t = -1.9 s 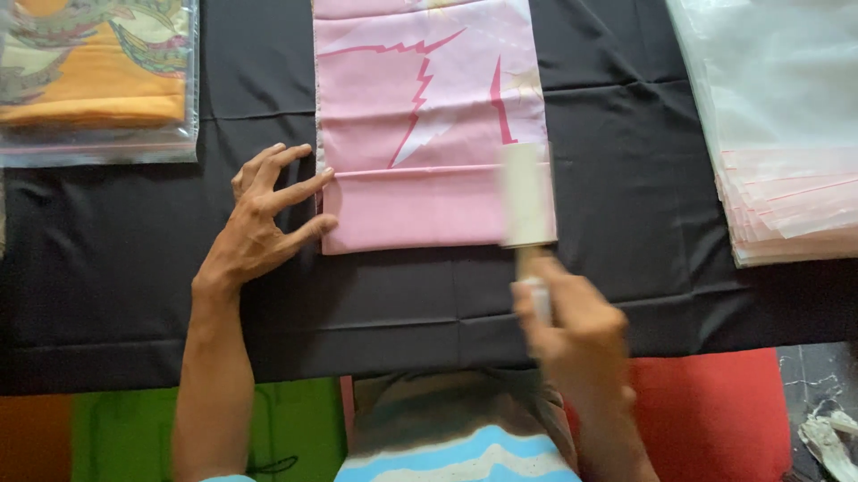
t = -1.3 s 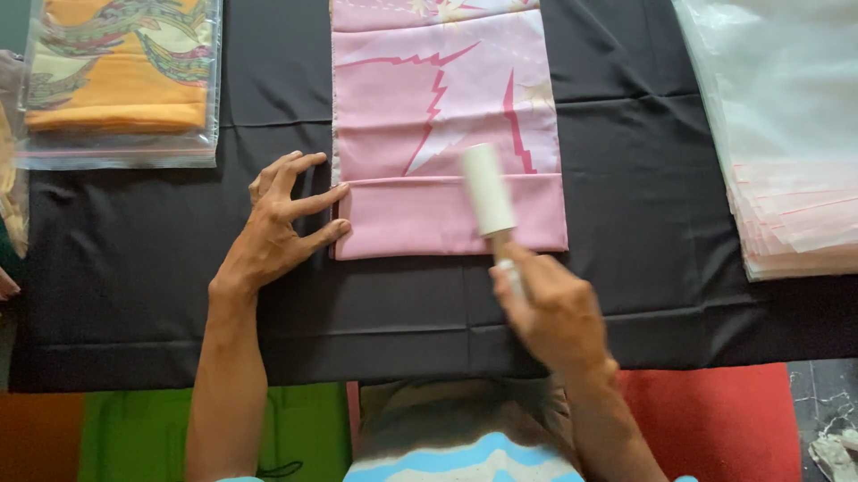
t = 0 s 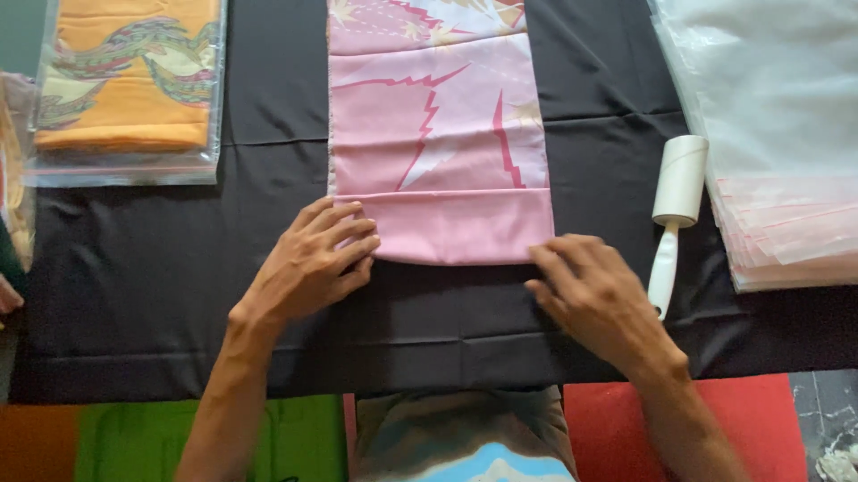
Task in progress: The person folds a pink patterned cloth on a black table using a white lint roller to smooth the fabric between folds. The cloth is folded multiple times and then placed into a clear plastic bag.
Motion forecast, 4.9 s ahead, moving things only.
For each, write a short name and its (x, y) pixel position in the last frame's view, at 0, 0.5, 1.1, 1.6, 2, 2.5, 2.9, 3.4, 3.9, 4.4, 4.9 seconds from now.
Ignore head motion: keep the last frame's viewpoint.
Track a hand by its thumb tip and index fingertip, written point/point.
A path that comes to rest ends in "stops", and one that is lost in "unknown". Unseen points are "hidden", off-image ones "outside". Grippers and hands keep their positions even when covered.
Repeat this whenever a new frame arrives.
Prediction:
pink patterned cloth: (437, 126) (437, 120) (436, 119) (433, 80) outside (456, 221) (454, 151) stops
left hand: (377, 258)/(380, 245) (358, 261)/(364, 241) (346, 256)/(350, 249) (315, 100)/(317, 99) (184, 29)/(143, 44) (342, 316)/(350, 300) (355, 74)/(359, 76) (355, 77)/(346, 67) (398, 101)/(408, 63) (424, 115)/(390, 68) (384, 195)/(372, 126)
right hand: (535, 279)/(533, 246) (532, 247)/(534, 237) (536, 248)/(527, 241) (590, 97)/(578, 82) unknown

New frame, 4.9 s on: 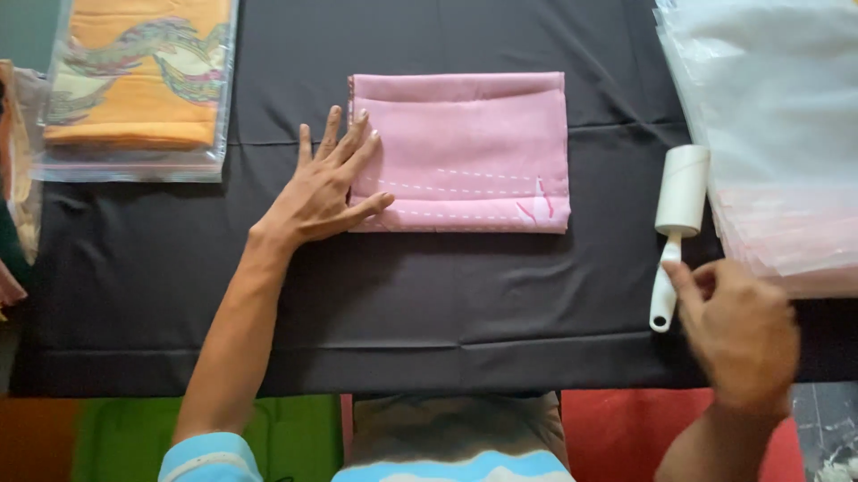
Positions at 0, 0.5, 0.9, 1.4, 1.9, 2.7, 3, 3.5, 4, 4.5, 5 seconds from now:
white lint roller: (677, 222) (648, 216) (430, 246) (550, 211) (415, 232) (411, 190) (484, 162) (496, 115) (497, 114) (507, 112) (560, 120)
left hand: (390, 197)/(379, 129) (386, 216)/(373, 136) (380, 228)/(371, 144) (380, 230)/(368, 145) (378, 228)/(367, 149) (384, 208)/(369, 138) (382, 211)/(370, 144) (387, 214)/(369, 136) (389, 219)/(373, 142) stops
right hand: (661, 265)/(694, 282) (636, 252)/(654, 257) (451, 294)/(454, 266) (569, 250)/(581, 239) (444, 276)/(444, 252) (445, 235)/(445, 213) (497, 211)/(504, 198) (507, 174)/(509, 164) (509, 163)/(519, 160) (518, 167)/(524, 153) (565, 160)/(577, 147)

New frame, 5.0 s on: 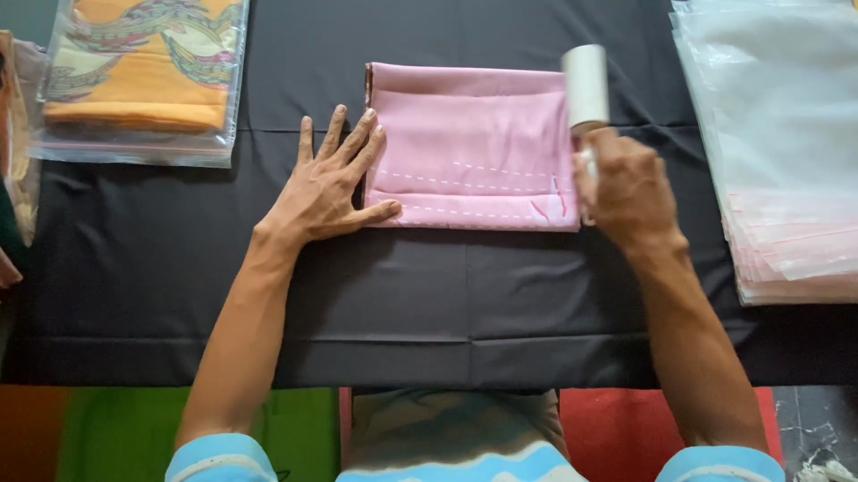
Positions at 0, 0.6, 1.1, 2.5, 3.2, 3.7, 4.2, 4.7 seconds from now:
white lint roller: (587, 115) (500, 168) (512, 195) (618, 224) (405, 229) (392, 194) (490, 121) (373, 117)
left hand: (399, 210)/(386, 131) (397, 216)/(386, 131) (397, 214)/(386, 131) (385, 184)/(375, 121) (310, 133)/(291, 105) stops
right hand: (577, 158)/(590, 146) (509, 215)/(510, 196) (514, 250)/(525, 235) (593, 269)/(613, 246) (429, 276)/(428, 256) (419, 241)/(423, 231) (478, 167)/(493, 152) (389, 170)/(394, 153)

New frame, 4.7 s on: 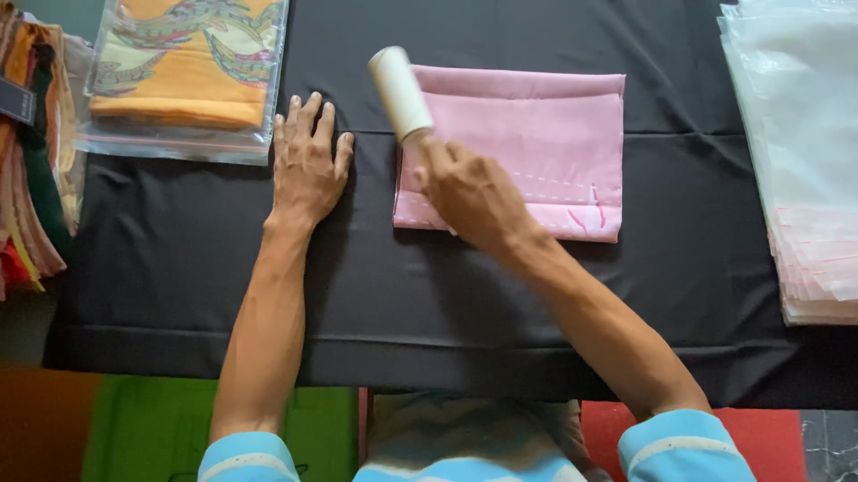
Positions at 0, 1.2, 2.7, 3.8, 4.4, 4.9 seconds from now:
white lint roller: (412, 120) (535, 120) (523, 150) (440, 211) (640, 206) (485, 249)
right hand: (425, 173)/(431, 156) (527, 170)/(540, 157) (528, 202)/(529, 186) (456, 261)/(453, 239) (619, 244)/(636, 224) (492, 297)/(496, 275)

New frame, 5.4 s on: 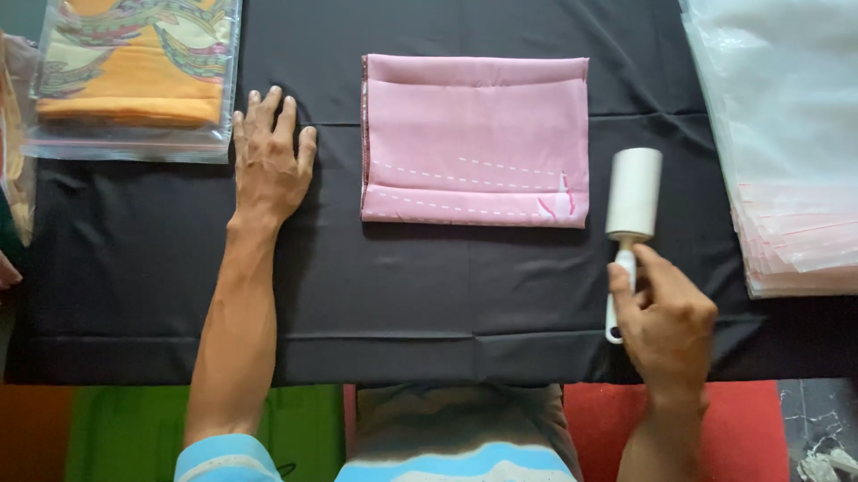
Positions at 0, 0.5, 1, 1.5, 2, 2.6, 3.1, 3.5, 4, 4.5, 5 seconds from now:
pink patterned cloth: (475, 141) (475, 141) (475, 141) (475, 141) (475, 141) (475, 141) (478, 142) (483, 136) (515, 68) outside (466, 157)
white lint roller: (629, 228) (519, 231) (556, 145) (556, 120) (682, 135) stops
left hand: (311, 129)/(293, 100) (398, 203)/(394, 176) (404, 198)/(389, 118) (405, 205)/(387, 122) (399, 206)/(388, 123) (399, 208)/(353, 195) (404, 208)/(355, 184) (402, 205)/(370, 172) (316, 26)/(301, 12) outside (365, 282)/(366, 262)
right hand: (613, 268)/(630, 248) (521, 279)/(527, 249) (553, 204)/(561, 174) (556, 165)/(560, 159) (661, 173)/(679, 156) (469, 77)/(462, 53) (401, 71)/(423, 57) (439, 49)/(401, 32) unknown

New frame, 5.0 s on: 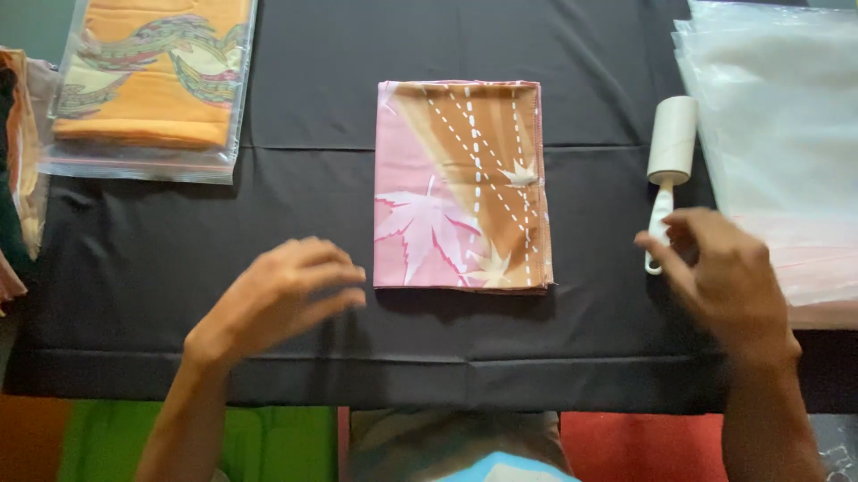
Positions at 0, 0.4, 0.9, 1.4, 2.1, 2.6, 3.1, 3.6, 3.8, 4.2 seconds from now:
white lint roller: (668, 171) (663, 164) (534, 236) (583, 108) (516, 151) (507, 141) (491, 103) (447, 140) (451, 103) (430, 105)
left hand: (359, 304)/(361, 285) (491, 371)/(508, 315) (508, 385)/(531, 310) (509, 380)/(530, 321) (505, 378)/(525, 306) (508, 343)/(493, 274) (506, 349)/(490, 277) (446, 265)/(442, 233) (447, 271)/(447, 235) (384, 192)/(390, 194)
right hand: (641, 244)/(662, 225) (652, 208)/(670, 204) (581, 256)/(565, 234) (616, 150)/(608, 121) (565, 165)/(548, 149) (549, 167)/(544, 148) (532, 119)/(519, 108) (496, 147)/(477, 129) (490, 114)/(475, 95) (473, 124)/(459, 110)

